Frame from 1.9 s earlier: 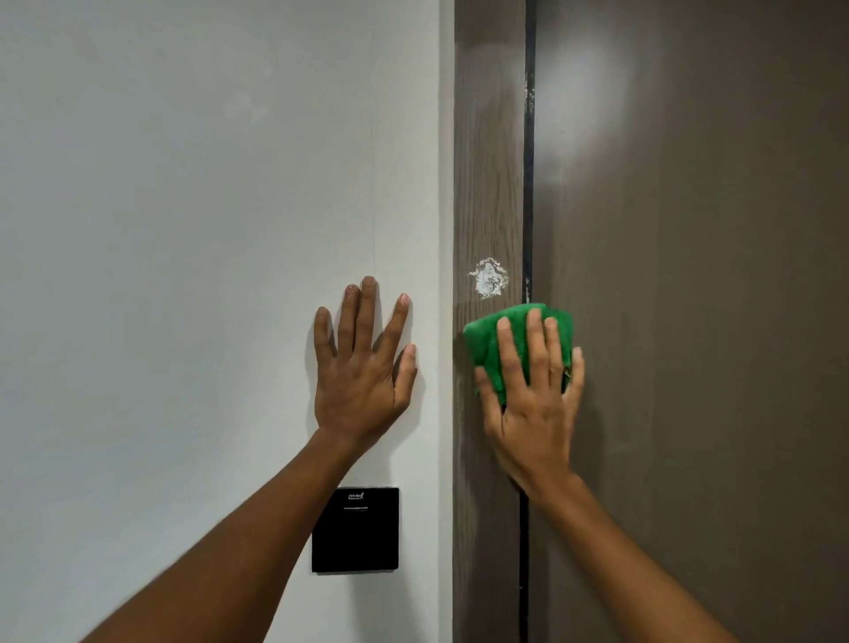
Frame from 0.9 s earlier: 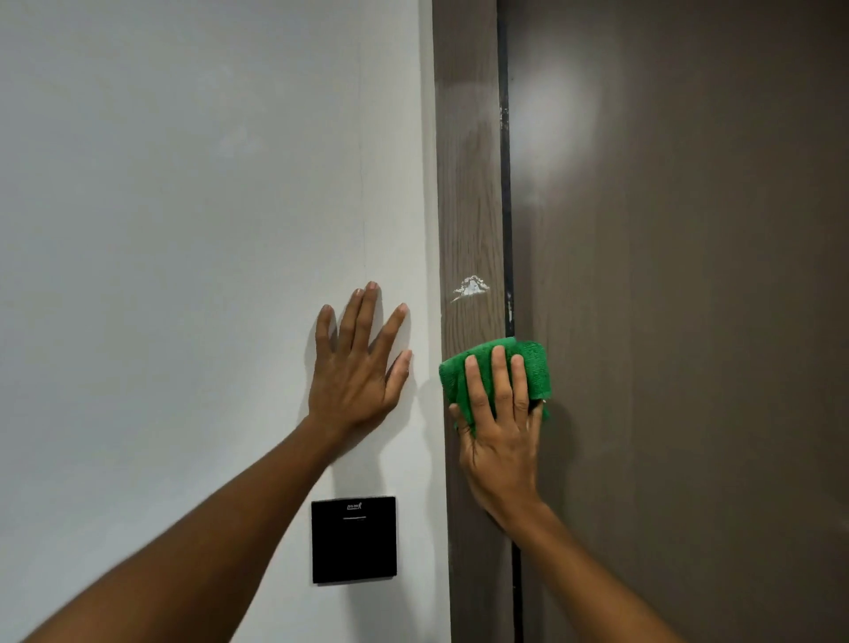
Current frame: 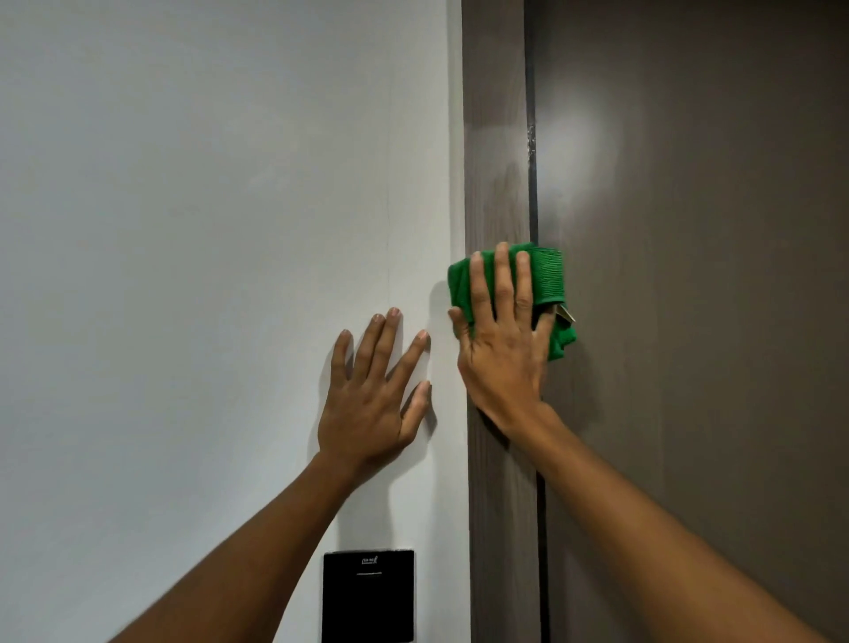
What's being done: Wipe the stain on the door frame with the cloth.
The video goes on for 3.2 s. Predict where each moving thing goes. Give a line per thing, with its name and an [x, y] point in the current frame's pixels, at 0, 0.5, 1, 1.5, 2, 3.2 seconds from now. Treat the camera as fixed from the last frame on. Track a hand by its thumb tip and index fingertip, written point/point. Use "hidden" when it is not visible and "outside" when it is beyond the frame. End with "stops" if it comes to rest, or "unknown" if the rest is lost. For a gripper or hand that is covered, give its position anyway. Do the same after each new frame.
green cloth: [511, 297] [497, 218] [530, 194] [506, 186] [512, 299] outside
left hand: [422, 383]/[415, 328] [414, 349]/[403, 296] [407, 350]/[402, 296] [410, 351]/[403, 297] [407, 438]/[397, 383] outside
right hand: [458, 305]/[484, 257] [451, 230]/[469, 177] [489, 170]/[534, 138] [464, 198]/[484, 148] [467, 316]/[489, 271] outside

